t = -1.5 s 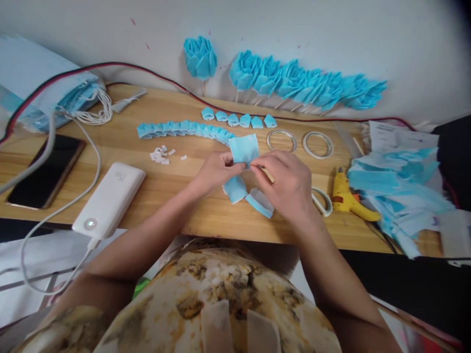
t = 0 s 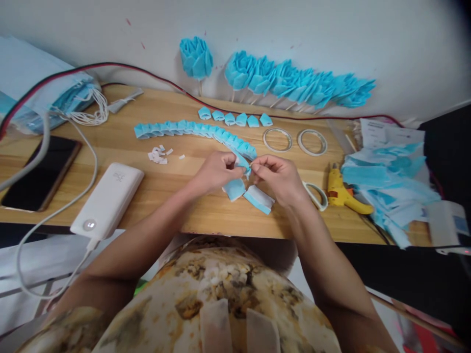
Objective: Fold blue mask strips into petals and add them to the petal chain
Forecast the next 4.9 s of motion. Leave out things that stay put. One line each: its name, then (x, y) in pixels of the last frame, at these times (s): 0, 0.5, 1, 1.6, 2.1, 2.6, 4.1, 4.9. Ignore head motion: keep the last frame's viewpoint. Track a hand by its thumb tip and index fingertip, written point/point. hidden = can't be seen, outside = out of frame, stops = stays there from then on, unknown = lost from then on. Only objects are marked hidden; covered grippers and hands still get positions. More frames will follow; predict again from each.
blue and white mask fabric piece: (244, 164) (246, 160) (258, 191) (222, 219) (216, 217) (216, 215) (216, 214) (216, 212)
left hand: (243, 170)/(235, 174) (243, 173)/(238, 176) (253, 203)/(245, 207) (214, 236)/(206, 242) (209, 232)/(201, 238) (210, 231)/(202, 237) (211, 229)/(208, 236) (210, 228)/(209, 233)
right hand: (251, 166)/(252, 169) (258, 164)/(263, 171) (263, 150)/(268, 155) (170, 149)/(169, 156) (164, 154)/(167, 160) (171, 154)/(183, 158) (164, 153)/(156, 151) (165, 151)/(159, 150)

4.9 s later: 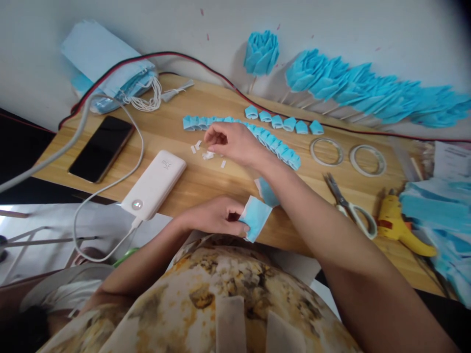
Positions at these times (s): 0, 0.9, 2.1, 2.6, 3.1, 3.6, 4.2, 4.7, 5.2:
blue and white mask fabric piece: (255, 218) (255, 218) (325, 143) (303, 154) (311, 151) (312, 153) (299, 158) (302, 158) (297, 148)
left hand: (248, 234)/(245, 238) (251, 236)/(245, 238) (316, 156)/(290, 170) (309, 152)/(286, 159) (289, 140)/(288, 140) (314, 157)/(307, 149) (292, 158)/(295, 145) (304, 156)/(294, 142) (297, 156)/(289, 150)
right hand: (210, 146)/(205, 145) (203, 140)/(210, 154) (346, 139)/(331, 150) (318, 151)/(313, 157) (328, 147)/(319, 154) (324, 149)/(307, 153) (324, 151)/(316, 141) (318, 152)/(314, 157) (322, 154)/(318, 147)

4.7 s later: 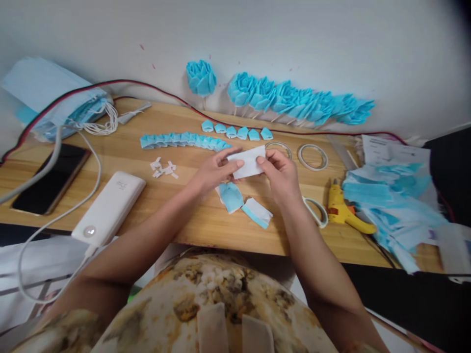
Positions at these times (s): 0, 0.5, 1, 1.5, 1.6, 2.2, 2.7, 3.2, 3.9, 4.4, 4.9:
blue and white mask fabric piece: (247, 163) (240, 155) (240, 156) (243, 157) (243, 157) (241, 157) (247, 156) (243, 164) (244, 156) (223, 137) (216, 135)
left hand: (246, 161)/(242, 149) (240, 162)/(236, 157) (241, 163)/(238, 159) (243, 162)/(243, 154) (243, 156)/(243, 154) (237, 165)/(237, 141) (248, 161)/(241, 150) (242, 165)/(235, 176) (246, 164)/(238, 168) (225, 146)/(221, 155) (217, 143)/(213, 150)
right hand: (254, 157)/(257, 161) (259, 158)/(256, 152) (253, 161)/(255, 162) (257, 157)/(258, 154) (256, 157)/(258, 152) (252, 160)/(250, 147) (249, 161)/(251, 159) (249, 161)/(246, 159) (245, 166)/(245, 154) (271, 148)/(266, 142) (274, 149)/(270, 143)

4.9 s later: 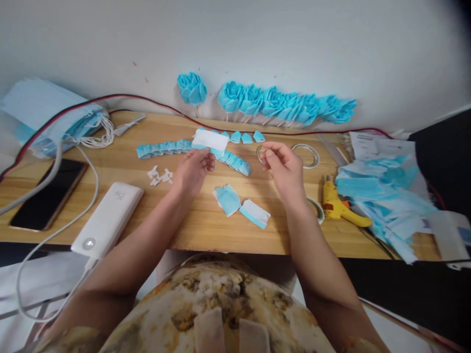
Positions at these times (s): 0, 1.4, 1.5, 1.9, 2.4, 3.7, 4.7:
blue and white mask fabric piece: (210, 142) (231, 161) (232, 161) (234, 161) (237, 160) (237, 175) (235, 171)
left hand: (211, 150)/(207, 156) (233, 167)/(232, 168) (232, 168)/(231, 171) (233, 169)/(231, 170) (236, 167)/(229, 174) (242, 168)/(234, 172) (232, 162)/(229, 167)
right hand: (265, 152)/(261, 147) (239, 169)/(238, 169) (240, 168)/(240, 169) (239, 169)/(239, 157) (238, 168)/(241, 168) (246, 172)/(241, 169) (253, 157)/(249, 159)

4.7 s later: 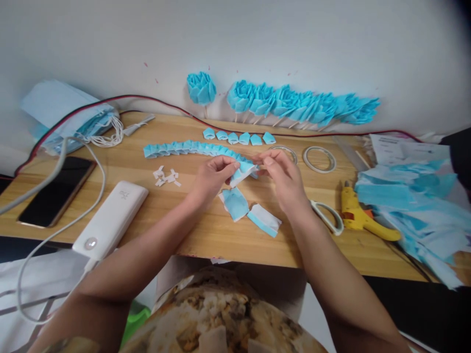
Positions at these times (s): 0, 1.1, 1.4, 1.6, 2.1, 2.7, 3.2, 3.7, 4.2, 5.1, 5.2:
left hand: (241, 163)/(237, 168) (247, 166)/(242, 171) (244, 164)/(239, 170) (243, 162)/(238, 170) (242, 162)/(240, 169) (241, 163)/(239, 172) (240, 163)/(236, 173) (241, 163)/(237, 173) (247, 168)/(240, 174) (250, 174)/(242, 178) (248, 172)/(241, 176)
right hand: (264, 157)/(259, 160) (255, 166)/(252, 165) (255, 168)/(250, 168) (252, 171)/(243, 173) (254, 165)/(248, 154) (249, 170)/(249, 155) (248, 173)/(248, 171) (246, 173)/(249, 162) (246, 171)/(250, 152) (256, 162)/(258, 148) (261, 157)/(263, 144)

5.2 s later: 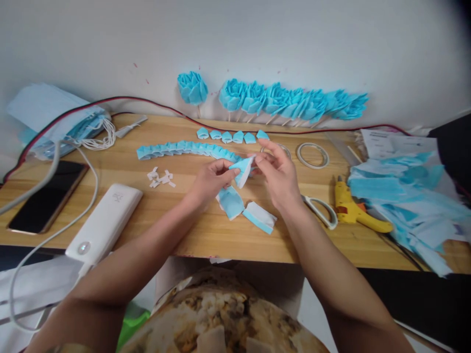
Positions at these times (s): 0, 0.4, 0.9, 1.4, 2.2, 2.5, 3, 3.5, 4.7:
blue and white mask fabric piece: (243, 171) (240, 166) (241, 166) (241, 170) (235, 169) (234, 169) (233, 172) (236, 170) (245, 166)
left hand: (242, 170)/(235, 174) (240, 166)/(233, 171) (242, 170)/(233, 173) (243, 173)/(235, 176) (237, 169)/(234, 171) (238, 167)/(233, 170) (239, 166)/(234, 169) (240, 167)/(235, 170) (231, 156)/(236, 160)
right hand: (254, 155)/(256, 142) (239, 170)/(240, 149) (239, 170)/(241, 149) (245, 165)/(248, 162) (248, 167)/(239, 164) (249, 167)/(236, 164) (250, 168)/(234, 165) (249, 161)/(243, 152) (250, 164)/(248, 147)

